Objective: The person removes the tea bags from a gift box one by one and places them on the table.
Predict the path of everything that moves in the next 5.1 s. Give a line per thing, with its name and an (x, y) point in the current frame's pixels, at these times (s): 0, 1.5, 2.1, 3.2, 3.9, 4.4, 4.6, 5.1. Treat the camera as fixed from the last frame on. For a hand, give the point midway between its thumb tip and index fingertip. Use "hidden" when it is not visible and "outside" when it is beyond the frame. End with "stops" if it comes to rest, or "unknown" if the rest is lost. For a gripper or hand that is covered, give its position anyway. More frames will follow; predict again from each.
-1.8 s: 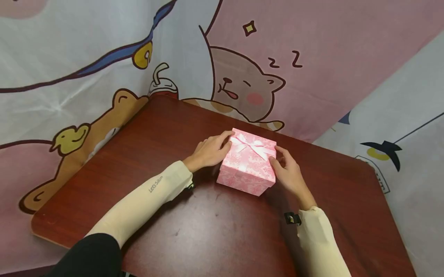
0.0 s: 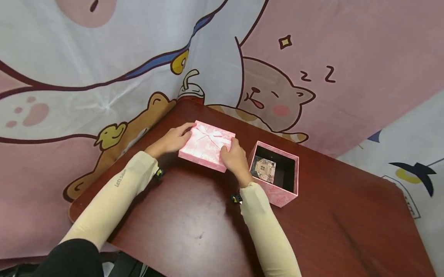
pink gift box lid with bow: (207, 145) (213, 152) stops
peach-pink tea bag: (264, 169) (264, 169) (264, 169) (265, 170) (265, 166) (267, 162) (275, 159) (313, 165)
left hand: (199, 127) (218, 132) (254, 143) (266, 157) stops
right hand: (233, 141) (238, 140) (280, 151) (279, 164) (277, 161) (277, 160) (287, 158) (331, 163)

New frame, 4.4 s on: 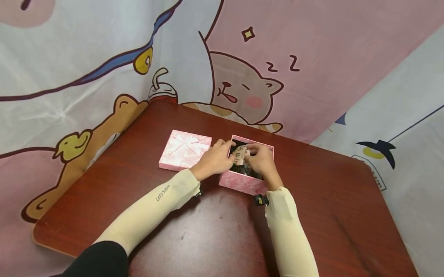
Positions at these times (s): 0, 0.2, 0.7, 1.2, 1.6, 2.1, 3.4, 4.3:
peach-pink tea bag: (241, 155) (248, 152) (283, 153) (285, 163) (287, 169) (283, 174) stops
right hand: (251, 152) (260, 149) (299, 150) unknown

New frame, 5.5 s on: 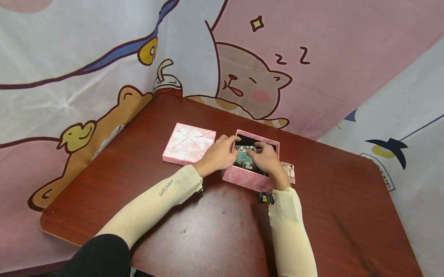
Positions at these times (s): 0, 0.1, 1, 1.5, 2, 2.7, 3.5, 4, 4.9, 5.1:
teal tea bag: (244, 157) (245, 155) (253, 152) (291, 156) (318, 167) (318, 177) (313, 178) (308, 178) stops
right hand: (256, 147) (256, 146) (265, 149) (304, 152) (329, 162) (331, 174) (325, 175) (329, 169) (296, 145) (287, 142)

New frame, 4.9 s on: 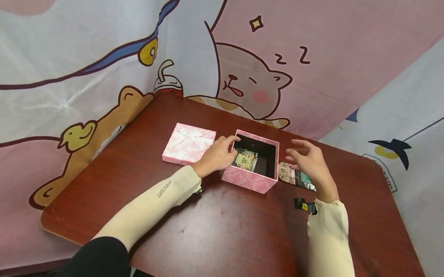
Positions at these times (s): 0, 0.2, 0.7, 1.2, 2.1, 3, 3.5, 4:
yellow tea bag: (245, 160) (245, 160) (245, 160) (245, 160) (243, 160) (244, 158) (242, 159) (257, 152)
right hand: (296, 145) (286, 142) (265, 143) (258, 146) (254, 149) (254, 148) (249, 154) (266, 148)

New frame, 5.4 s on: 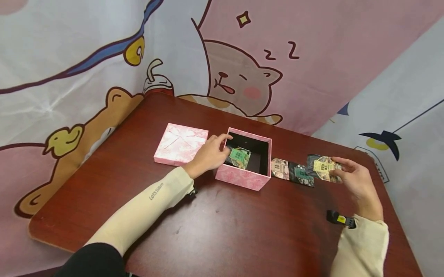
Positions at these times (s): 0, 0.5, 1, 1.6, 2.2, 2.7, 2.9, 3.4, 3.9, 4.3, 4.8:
yellow tea bag: (323, 168) (333, 177) (331, 181) (330, 182) (323, 180) stops
right hand: (336, 164) (346, 175) (345, 179) (343, 181) (343, 177) (337, 160) (326, 149) (292, 139) (268, 138) (257, 141) (251, 144)

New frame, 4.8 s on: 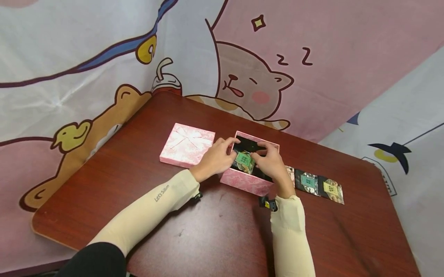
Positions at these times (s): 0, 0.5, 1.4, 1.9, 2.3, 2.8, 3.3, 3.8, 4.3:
green tea bag: (244, 161) (243, 161) (244, 157) (242, 153) (241, 153) (253, 149) (285, 159) (306, 179) (291, 190)
right hand: (259, 148) (256, 152) (258, 147) (251, 148) (248, 149) (265, 148) (301, 157) (321, 179) (307, 187)

